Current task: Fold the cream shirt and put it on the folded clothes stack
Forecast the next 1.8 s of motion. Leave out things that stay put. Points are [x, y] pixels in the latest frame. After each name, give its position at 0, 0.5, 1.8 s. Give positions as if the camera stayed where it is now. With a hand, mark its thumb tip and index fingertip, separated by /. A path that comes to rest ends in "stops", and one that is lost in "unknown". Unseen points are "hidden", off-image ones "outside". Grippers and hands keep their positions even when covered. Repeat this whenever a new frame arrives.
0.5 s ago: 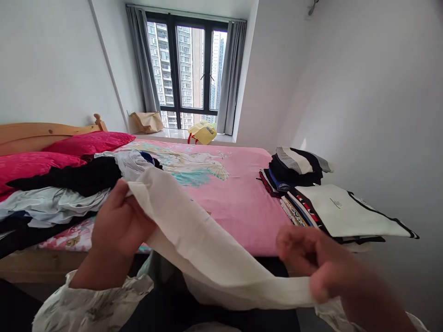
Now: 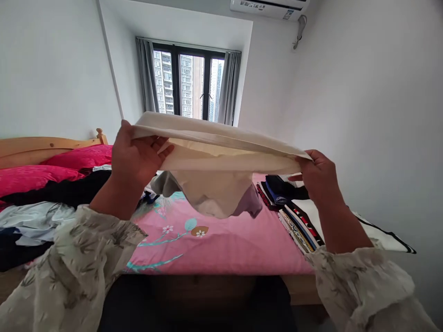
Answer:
cream shirt: [211, 166] [210, 263] [208, 261]
left hand: [127, 125]/[150, 126] [151, 304]/[153, 303] [151, 317]/[149, 316]
right hand: [297, 158]/[293, 160] [269, 304]/[268, 299] [260, 294]/[261, 287]

